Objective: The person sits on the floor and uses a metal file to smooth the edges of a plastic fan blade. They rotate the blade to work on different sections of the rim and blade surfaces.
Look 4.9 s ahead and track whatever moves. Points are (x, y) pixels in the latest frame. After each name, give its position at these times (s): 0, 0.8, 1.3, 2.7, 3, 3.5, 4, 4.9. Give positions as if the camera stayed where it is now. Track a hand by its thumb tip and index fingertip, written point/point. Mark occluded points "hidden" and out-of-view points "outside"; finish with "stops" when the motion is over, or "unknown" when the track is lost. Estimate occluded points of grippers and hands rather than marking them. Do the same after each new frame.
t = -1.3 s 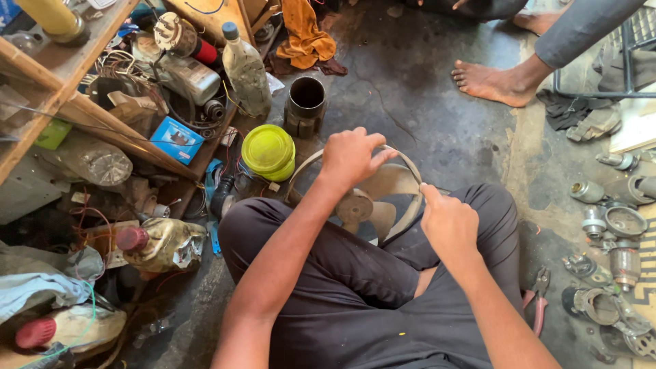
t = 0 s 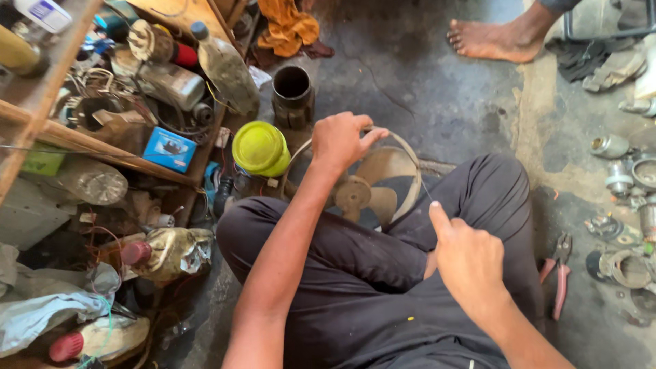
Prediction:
thin flat metal file: (425, 190) (410, 166) (414, 169) (422, 183) (405, 156) (404, 165) (405, 166) (429, 196)
right hand: (446, 229)/(437, 203) (430, 203)/(421, 179) (436, 199)/(426, 180) (445, 221)/(435, 200) (427, 190)/(418, 174) (422, 189)/(415, 175) (429, 195)/(423, 183) (460, 243)/(451, 223)

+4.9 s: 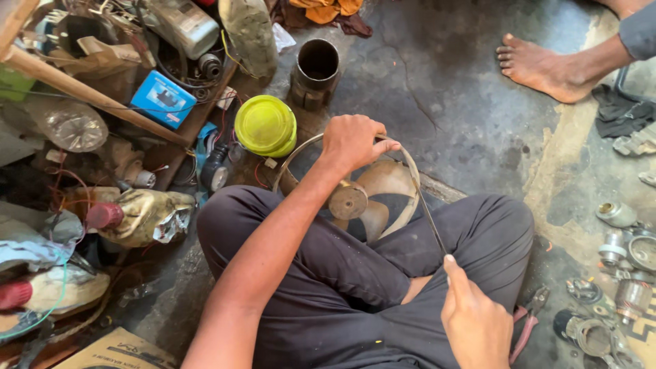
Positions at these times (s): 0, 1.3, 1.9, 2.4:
thin flat metal file: (432, 222) (421, 204) (421, 189) (464, 245)
right hand: (449, 279)/(446, 256) (433, 249)/(433, 225) (435, 237)/(435, 207) (487, 306)/(492, 270)

